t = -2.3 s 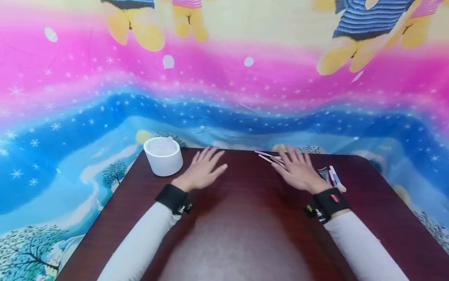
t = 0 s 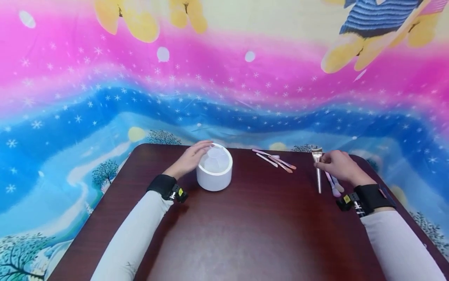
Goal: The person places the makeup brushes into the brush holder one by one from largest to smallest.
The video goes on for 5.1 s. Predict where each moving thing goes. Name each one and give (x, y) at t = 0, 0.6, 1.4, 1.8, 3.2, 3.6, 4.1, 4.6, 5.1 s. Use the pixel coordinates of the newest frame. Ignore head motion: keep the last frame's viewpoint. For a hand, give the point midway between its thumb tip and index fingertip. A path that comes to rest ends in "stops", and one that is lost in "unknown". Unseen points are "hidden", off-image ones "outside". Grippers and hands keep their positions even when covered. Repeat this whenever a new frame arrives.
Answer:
white round brush holder: (214, 167) (229, 172) (238, 173) stops
large gold flat brush: (318, 168) (289, 149) (263, 130) (257, 135) (258, 153) stops
left hand: (213, 146) (233, 150) (233, 155) stops
right hand: (321, 168) (291, 144) (263, 130) (258, 134) (276, 140) (306, 141) (329, 155) (340, 171) (334, 174)

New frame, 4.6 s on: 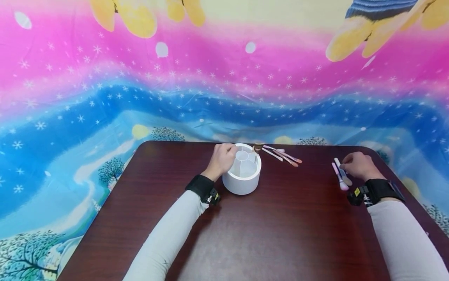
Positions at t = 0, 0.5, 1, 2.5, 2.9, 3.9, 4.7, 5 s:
white brush with beige bristles: (342, 172) (342, 172) (319, 175) (314, 172) (288, 143) (255, 138) (251, 149) (251, 149)
right hand: (347, 165) (341, 168) (318, 173) (315, 172) (291, 145) (256, 141) (259, 143) (266, 139)

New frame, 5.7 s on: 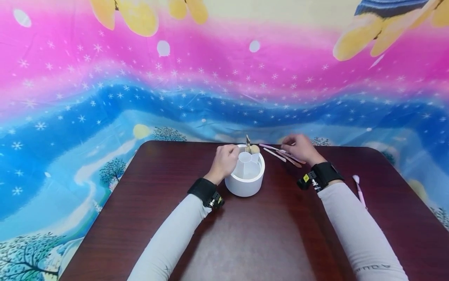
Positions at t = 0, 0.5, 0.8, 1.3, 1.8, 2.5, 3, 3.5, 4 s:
pink brush with pink-white bristles: (272, 148) (269, 145) (265, 146) (284, 158) (304, 171) (309, 172) (309, 154) (293, 142) (266, 152)
slim pink brush with orange tip: (290, 160) (292, 159) (292, 159) (293, 159) (301, 164) (305, 166) stops
thin white brush: (275, 155) (269, 151) (270, 159) (272, 174) (291, 177) (325, 182) stops
right hand: (285, 146) (275, 145) (265, 146) (273, 167) (309, 176) (316, 182) (310, 158) (293, 145) (268, 157)

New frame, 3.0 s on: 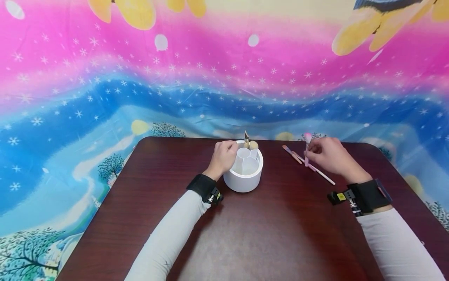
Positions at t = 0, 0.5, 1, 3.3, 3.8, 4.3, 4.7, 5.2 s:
pink brush with pink-white bristles: (307, 149) (292, 137) (265, 147) (260, 153) stops
pink brush with pink-white bristles: (356, 183) (356, 183) (356, 183) (356, 183) (357, 179) (359, 176) (335, 159) (302, 145)
right hand: (308, 154) (292, 140) (267, 153) (364, 186) unknown

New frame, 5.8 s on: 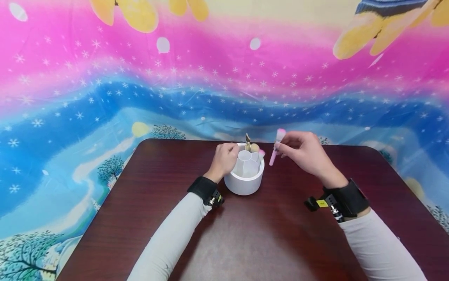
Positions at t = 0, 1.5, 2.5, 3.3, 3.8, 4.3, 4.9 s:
pink brush with pink-white bristles: (276, 147) (258, 156) stops
slim pink brush with reddish tip: (293, 157) (293, 157) (287, 155) (284, 154) (281, 145) (271, 148) (261, 161)
right hand: (278, 147) (315, 142) (290, 157) (284, 155) (282, 147) (271, 154) (262, 164)

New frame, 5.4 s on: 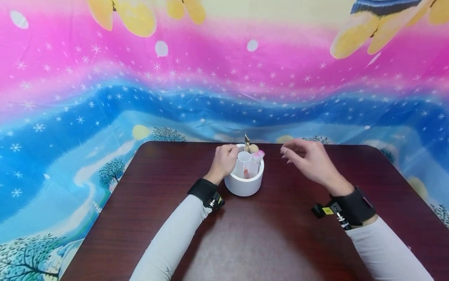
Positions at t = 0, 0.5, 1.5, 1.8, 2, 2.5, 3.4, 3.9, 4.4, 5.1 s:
slim pink brush with orange tip: (307, 166) (307, 166) (299, 164) (300, 162) (300, 159) (293, 146) (269, 157) (262, 165) (257, 173) (257, 173)
right hand: (285, 150) (311, 149) (302, 163) (302, 163) (301, 158) (294, 145) (271, 157) (264, 162) (272, 159) (333, 166)

